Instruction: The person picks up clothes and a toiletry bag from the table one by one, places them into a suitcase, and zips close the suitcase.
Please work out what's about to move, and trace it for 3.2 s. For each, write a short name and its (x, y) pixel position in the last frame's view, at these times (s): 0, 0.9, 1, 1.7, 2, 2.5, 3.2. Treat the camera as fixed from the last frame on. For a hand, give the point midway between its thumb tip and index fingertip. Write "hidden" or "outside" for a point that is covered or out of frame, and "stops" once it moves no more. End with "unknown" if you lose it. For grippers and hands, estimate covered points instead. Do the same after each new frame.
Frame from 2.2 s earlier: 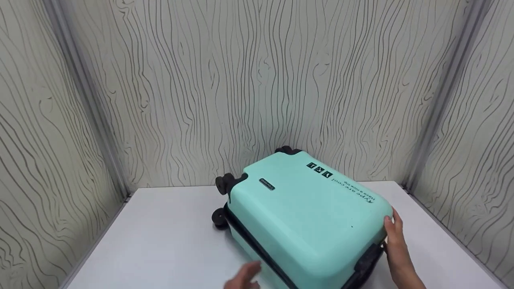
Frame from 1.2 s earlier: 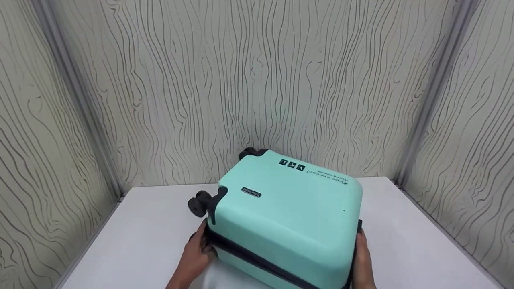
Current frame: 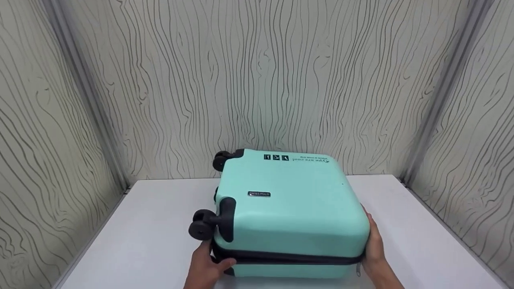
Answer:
right hand: (369, 212) (366, 258) (366, 261) (369, 275) (362, 279) (326, 278) (290, 279)

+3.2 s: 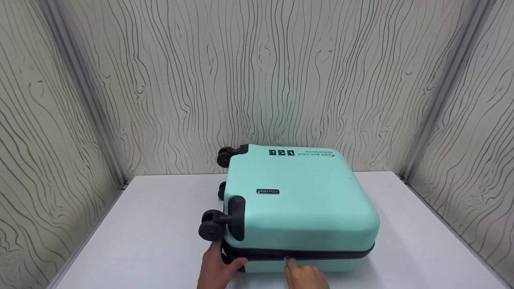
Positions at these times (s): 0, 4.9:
mint green wheeled suitcase: (298, 209) (285, 208)
right hand: (291, 276) (355, 252)

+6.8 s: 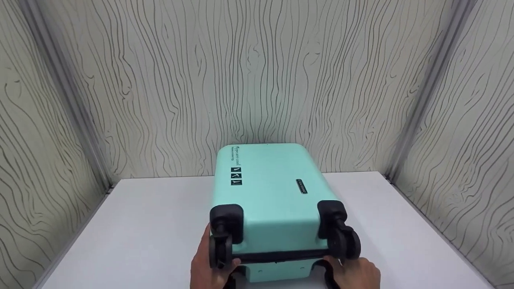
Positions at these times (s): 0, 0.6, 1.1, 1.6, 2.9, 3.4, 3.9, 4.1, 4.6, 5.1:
left hand: (233, 245) (233, 245) (234, 246) (234, 246) (234, 248) (234, 249) (232, 248) (228, 248) (215, 245) (221, 254)
right hand: (338, 268) (328, 270) (331, 270) (329, 275) unknown

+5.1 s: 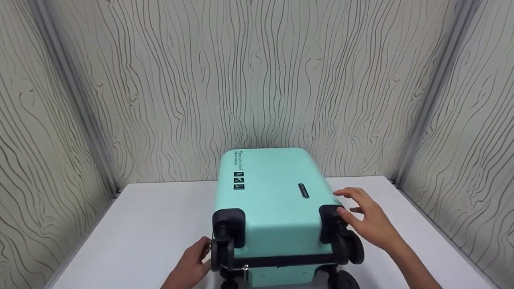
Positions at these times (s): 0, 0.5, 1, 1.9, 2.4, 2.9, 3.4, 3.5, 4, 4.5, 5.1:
left hand: (224, 258) (230, 264) (228, 266) (233, 270) (230, 273) (236, 281) (232, 277) (232, 277) (234, 284) (234, 285) (240, 283)
right hand: (341, 207) (325, 204) (328, 206) (328, 206) (328, 206) (326, 208) (320, 212) stops

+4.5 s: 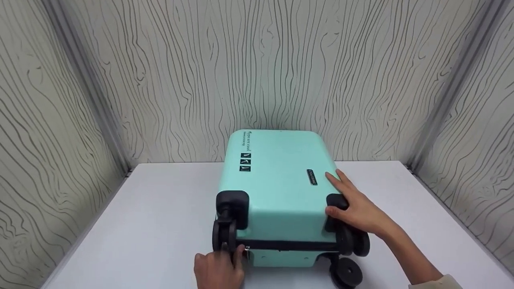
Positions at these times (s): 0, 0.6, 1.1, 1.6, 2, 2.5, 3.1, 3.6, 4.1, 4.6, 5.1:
left hand: (243, 264) (249, 263) (249, 244) (251, 257) (249, 260) (239, 256) (235, 253) (243, 242) (247, 253) (246, 248) (240, 256)

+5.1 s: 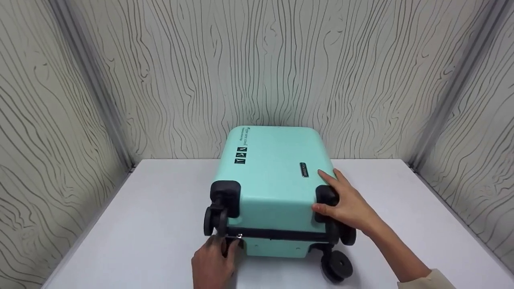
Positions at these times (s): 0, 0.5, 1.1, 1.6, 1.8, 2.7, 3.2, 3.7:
left hand: (240, 250) (214, 233) (231, 184) (255, 190) (259, 194) stops
right hand: (322, 194) (303, 212) (239, 256) (242, 253) (242, 255) (240, 262) (239, 261) unknown

